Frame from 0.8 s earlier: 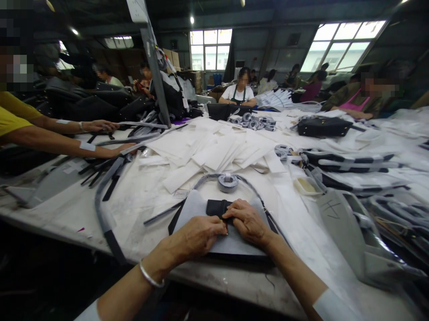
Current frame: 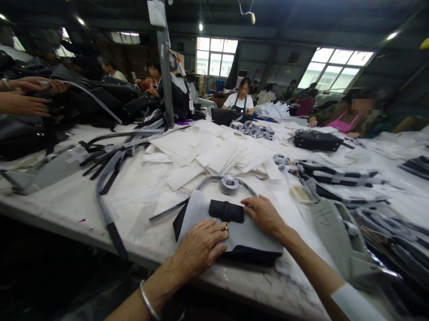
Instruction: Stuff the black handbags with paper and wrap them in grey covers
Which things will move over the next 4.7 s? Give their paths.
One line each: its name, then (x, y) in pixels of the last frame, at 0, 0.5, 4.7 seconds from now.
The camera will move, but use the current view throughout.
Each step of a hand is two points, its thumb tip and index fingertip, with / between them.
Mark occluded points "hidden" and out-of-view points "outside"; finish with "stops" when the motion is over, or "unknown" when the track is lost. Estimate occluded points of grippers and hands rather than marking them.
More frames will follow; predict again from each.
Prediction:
black handbag with grey cover: (227, 228) (224, 231) (221, 221)
left hand: (225, 247)/(230, 235) (224, 249)/(229, 235) (224, 247)/(240, 245)
right hand: (245, 208)/(239, 206) (229, 230)/(222, 234) (253, 216)/(237, 209)

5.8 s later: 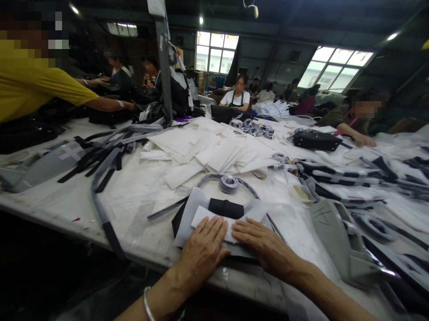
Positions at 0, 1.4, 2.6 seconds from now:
left hand: (231, 245)/(230, 224) (229, 246)/(226, 232) (213, 236)/(223, 225)
right hand: (247, 245)/(231, 233) (236, 250)/(229, 228) (243, 244)/(228, 230)

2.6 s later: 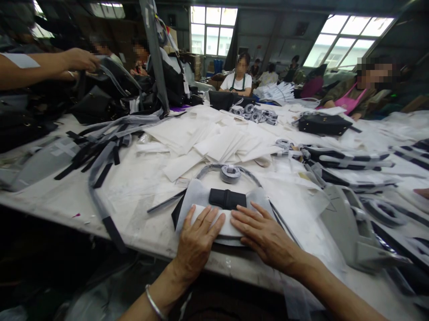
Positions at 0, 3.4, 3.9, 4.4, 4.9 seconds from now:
white folded foam pad: (221, 222) (236, 217) (242, 216) (227, 219) (228, 220)
rolled grey foam sheet: hidden outside (214, 249) (211, 242) (210, 245)
left hand: (214, 229)/(225, 216) (221, 230)/(233, 222) (224, 227)/(235, 223) (229, 234)/(237, 226) (227, 235)/(240, 227)
right hand: (245, 235)/(229, 222) outside/(332, 300) (231, 235)/(230, 244) (233, 241)/(229, 248) (250, 247)/(247, 246)

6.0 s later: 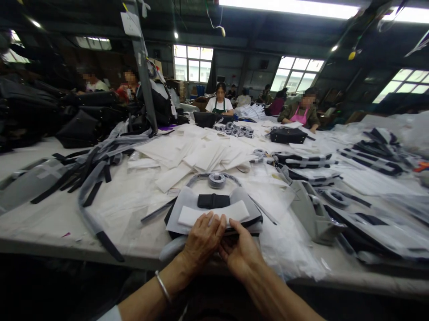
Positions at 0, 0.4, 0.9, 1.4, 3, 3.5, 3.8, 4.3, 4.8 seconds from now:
black handbag with grey cover: (214, 212) (209, 207) (207, 193) (193, 187) (185, 182) (195, 187) (191, 185) (202, 188) (207, 207)
white folded foam pad: (214, 215) (203, 208) hidden hidden hidden hidden hidden hidden (206, 211)
rolled grey foam sheet: (174, 247) (201, 231) (206, 198) (190, 192) (181, 186) (194, 192) (190, 191) (201, 193) (167, 238)
clear plastic strip: hidden hidden hidden hidden hidden hidden (232, 195) (235, 203) (235, 240)
left hand: (218, 228)/(225, 218) (201, 221)/(215, 210) (194, 206)/(193, 195) (183, 201)/(178, 196) (178, 198)/(169, 194) (181, 201)/(178, 192) (181, 201)/(176, 192) (187, 203)/(185, 191) (207, 225)/(220, 215)
right hand: (230, 220)/(227, 224) (247, 254)/(240, 242) (272, 197)/(269, 187) (265, 172)/(266, 178) unknown

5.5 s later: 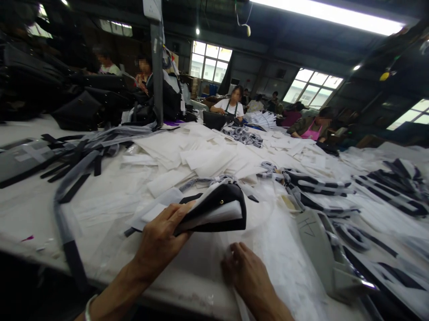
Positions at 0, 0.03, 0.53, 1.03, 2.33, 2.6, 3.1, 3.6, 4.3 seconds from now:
black handbag with grey cover: (204, 210) (205, 210) (206, 231) (216, 239) (204, 237) (208, 234) (209, 233) (206, 231) (208, 235)
white folded foam pad: (161, 208) (160, 208) (202, 230) (216, 247) (204, 241) (208, 238) (209, 237) (205, 235) (209, 238)
rolled grey foam sheet: (214, 215) (214, 214) (146, 267) (158, 261) (146, 256) (152, 256) (157, 257) stops
clear plastic strip: (231, 259) (232, 257) (222, 300) (248, 308) (237, 198) (242, 199) (234, 232) (230, 243) (228, 250)
left hand: (187, 221)/(195, 204) (187, 221)/(195, 204) (195, 246)/(217, 236) (213, 267)/(230, 261) (202, 258)/(218, 250) (210, 256)/(225, 246) (218, 261)/(224, 247) (223, 250)/(225, 250) (230, 268)/(241, 251)
right hand: (228, 258)/(230, 254) (228, 256)/(229, 259) (235, 283)/(228, 291) (255, 307)/(253, 318) (232, 206)/(235, 188) (238, 203)/(240, 193) (243, 234)/(237, 231) (237, 260)/(233, 266) outside

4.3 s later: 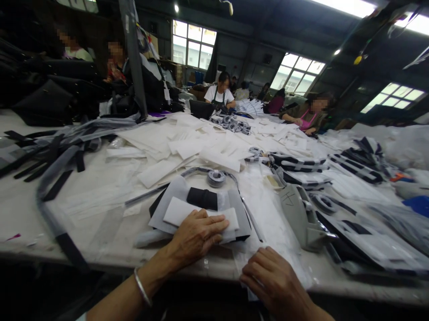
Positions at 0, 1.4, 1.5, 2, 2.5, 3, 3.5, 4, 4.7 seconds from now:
clear plastic strip: (219, 223) (224, 208) (224, 210) (224, 208) (225, 208) (226, 218) (226, 209) (228, 211) (229, 214)
left hand: (220, 237)/(230, 222) (219, 239)/(229, 221) (219, 239)/(229, 222) (220, 237)/(233, 224) (221, 235)/(234, 223) (227, 249)/(233, 229) (221, 236)/(231, 223) stops
right hand: (243, 273)/(246, 279) (282, 280)/(267, 269) (280, 285)/(261, 264) (245, 271)/(241, 279) (233, 287)/(228, 299) (229, 241)/(231, 254) (216, 194)/(213, 194) (228, 198)/(222, 199) (229, 195)/(227, 198)

